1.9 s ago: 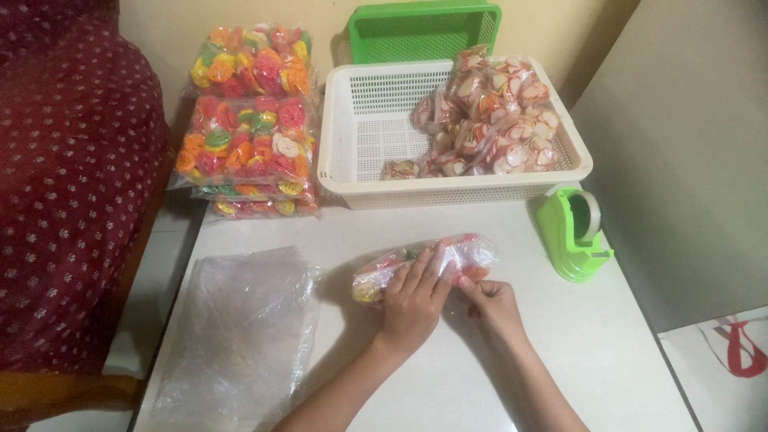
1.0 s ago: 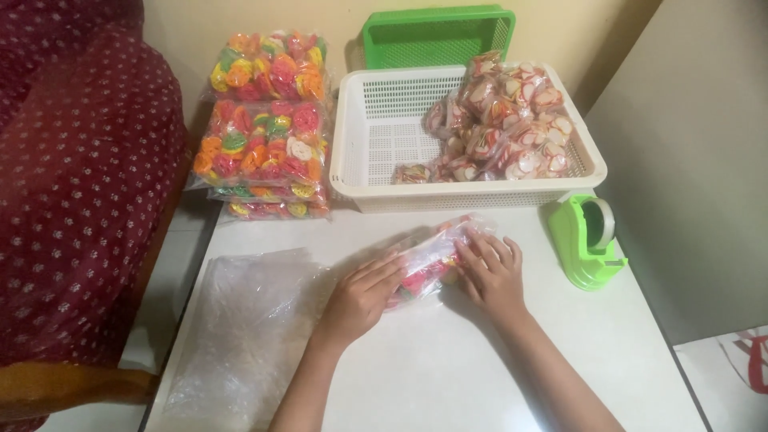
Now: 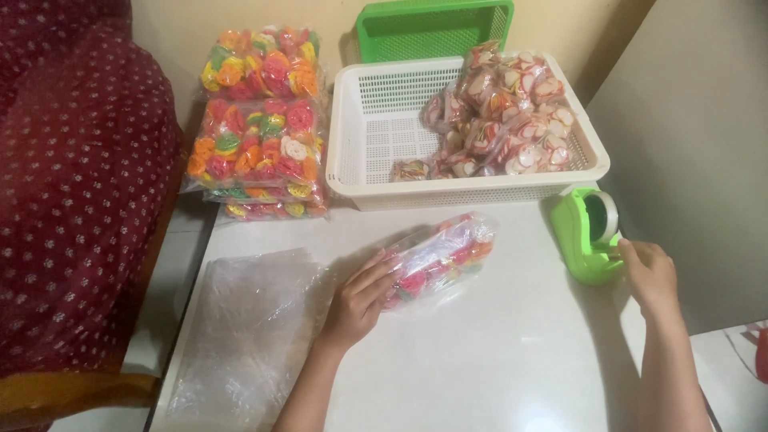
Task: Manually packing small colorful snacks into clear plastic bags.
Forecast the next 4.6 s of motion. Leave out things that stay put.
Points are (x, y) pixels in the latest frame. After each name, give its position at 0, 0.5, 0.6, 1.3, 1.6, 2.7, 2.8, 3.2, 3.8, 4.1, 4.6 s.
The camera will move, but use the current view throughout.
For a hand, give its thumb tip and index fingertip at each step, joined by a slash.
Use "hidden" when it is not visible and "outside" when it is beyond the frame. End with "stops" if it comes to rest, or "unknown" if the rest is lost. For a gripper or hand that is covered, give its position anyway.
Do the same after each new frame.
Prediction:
piece of clear tape: hidden (622, 251) (625, 255) (621, 270) (622, 271) (423, 294) (424, 294) (427, 296) (426, 294) (422, 289) hidden
left hand: (387, 286)/(401, 271) (386, 286)/(401, 271) (386, 285)/(402, 271) (385, 285)/(401, 271) (385, 284)/(401, 271) (412, 299)/(414, 290) (415, 300)/(413, 292) (412, 295)/(419, 291) (405, 293)/(421, 287) (401, 290)/(418, 281) (399, 302)/(392, 258)
right hand: (623, 243)/(613, 250) (624, 265)/(624, 276) (622, 270)/(621, 275) (615, 269)/(612, 278) (618, 274)/(615, 283) (426, 294)/(424, 310) (424, 296)/(427, 314) (424, 298)/(434, 322) (425, 293)/(439, 321) (423, 295)/(452, 325) (431, 296)/(451, 325)

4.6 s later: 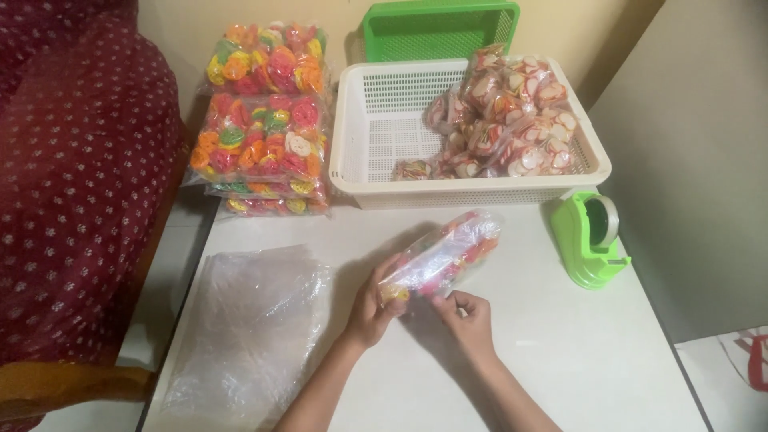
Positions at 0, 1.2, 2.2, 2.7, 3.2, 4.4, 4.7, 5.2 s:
bag of colorful snacks: (439, 259) (447, 290) (443, 293) (444, 294) (446, 293) (452, 300) (454, 300) (447, 301)
left hand: (402, 302)/(395, 258) (424, 279)/(419, 243) (420, 282)/(412, 246) (422, 279)/(426, 233) (410, 282)/(412, 248) (413, 285)/(423, 247) (416, 286)/(412, 250) (423, 292)/(416, 255)
right hand: (433, 297)/(452, 326) (485, 272)/(476, 243) (468, 273)/(466, 243) (467, 273)/(464, 243) (484, 271)/(472, 245) (501, 265)/(472, 242) (492, 270)/(472, 244) (465, 273)/(469, 248)

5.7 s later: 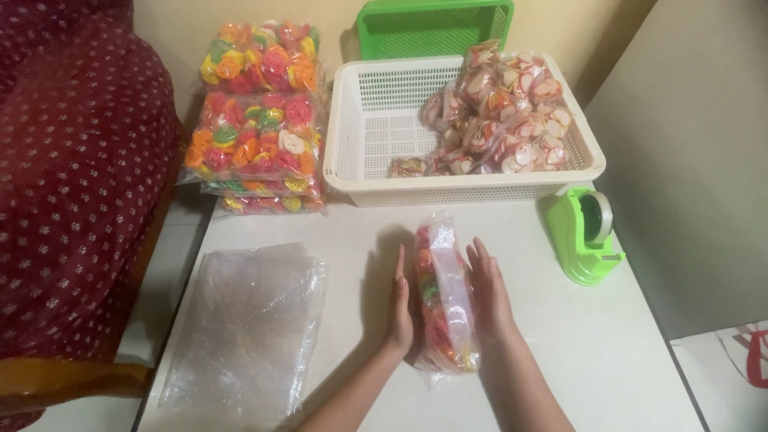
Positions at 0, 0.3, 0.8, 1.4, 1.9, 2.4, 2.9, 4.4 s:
bag of colorful snacks: (444, 298) (444, 297) (462, 305) (442, 309) (439, 313) (442, 313) (445, 322) (246, 114)
left hand: (406, 278)/(405, 245) (421, 279)/(407, 245) (416, 272)/(416, 246) (437, 291)/(433, 259) (423, 326)/(414, 293) (414, 325)/(411, 292) (405, 346)/(379, 291) (222, 81)/(218, 72)
right hand: (491, 259)/(473, 239) (476, 255)/(445, 245) (456, 273)/(479, 243) (424, 303)/(425, 261) (435, 292)/(432, 250) (421, 337)/(422, 292) (504, 343)/(500, 323) (241, 98)/(263, 75)

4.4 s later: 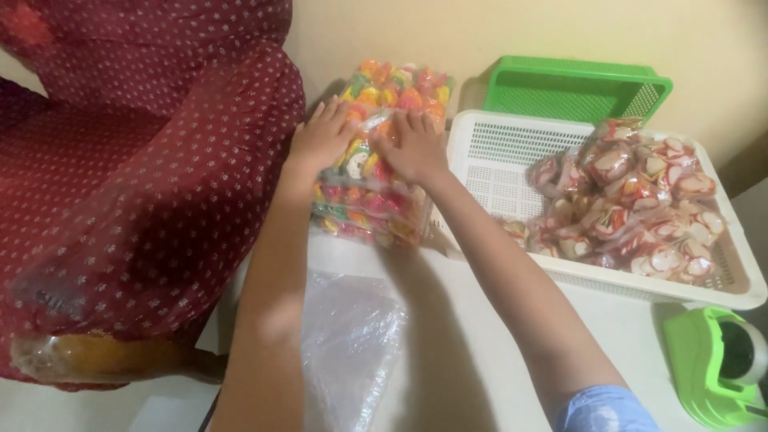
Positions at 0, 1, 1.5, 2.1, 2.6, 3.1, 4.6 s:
clear plastic bag: (340, 350) (340, 350) (320, 379) (320, 381) (266, 349) (220, 353) (472, 382)
left hand: (356, 116)/(351, 104) (329, 115)/(331, 101) (356, 356)/(350, 315) (323, 354)/(338, 332) (235, 333)/(269, 304) (135, 374)/(186, 317) (516, 383)/(527, 355)
right hand: (372, 137)/(393, 115) (402, 135)/(413, 114) (398, 327)/(390, 305) (392, 351)/(398, 302) (330, 358)/(321, 331) (275, 362)/(264, 341) (532, 398)/(527, 391)

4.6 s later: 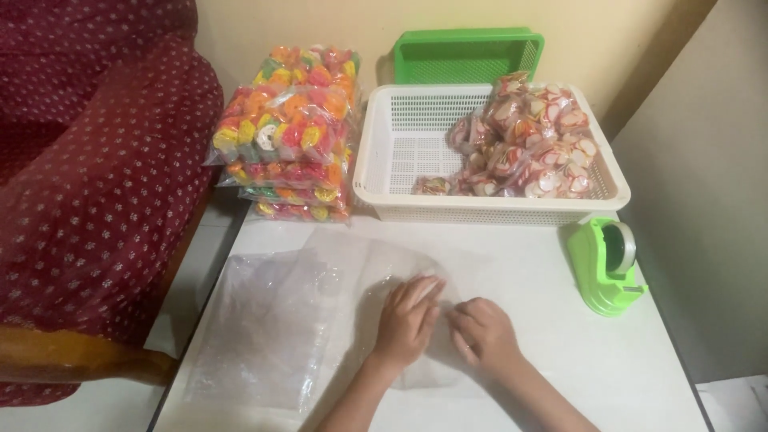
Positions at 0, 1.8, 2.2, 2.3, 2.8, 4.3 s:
clear plastic bag: (390, 306) (426, 316) (426, 314) (425, 315) (431, 314) (400, 300)
left hand: (435, 306)/(445, 282) (406, 303)/(425, 299) (414, 299)/(427, 299) (414, 299)/(427, 299) (413, 300)/(429, 295) (378, 287)/(393, 278)
right hand: (459, 322)/(454, 317) (426, 271)/(420, 254) (409, 280)/(402, 263) (411, 275)/(402, 266) (390, 308)/(391, 286) (414, 291)/(405, 265)

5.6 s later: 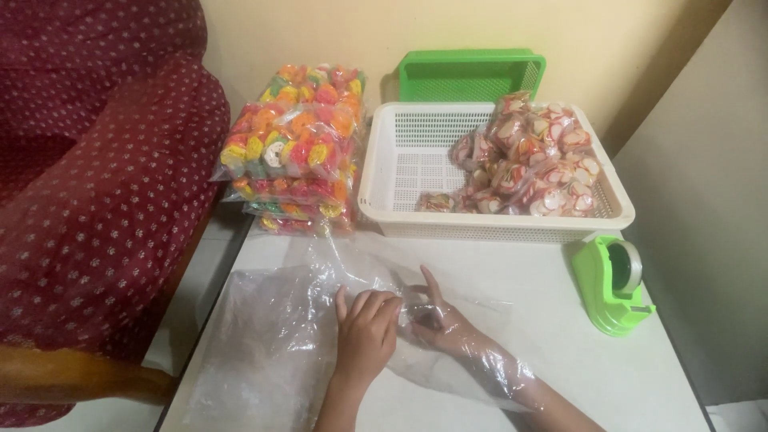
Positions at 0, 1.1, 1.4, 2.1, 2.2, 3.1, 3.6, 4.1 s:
small packet of red-edged white crackers: (548, 202) (558, 196) (571, 191) (468, 336) (445, 338) (403, 345) stops
small packet of red-edged white crackers: hidden hidden hidden (532, 194) (532, 194) (532, 194) (532, 193) (577, 202)
left hand: (393, 310)/(402, 305) (372, 301)/(381, 295) (371, 300)/(380, 293) (384, 304)/(393, 300) stops
right hand: (410, 327)/(422, 267) (519, 204)/(544, 199) (556, 193)/(570, 188) (458, 345)/(451, 334) (442, 349)/(429, 321) (581, 285)/(561, 272) (517, 208)/(524, 174) (568, 207)/(588, 198)

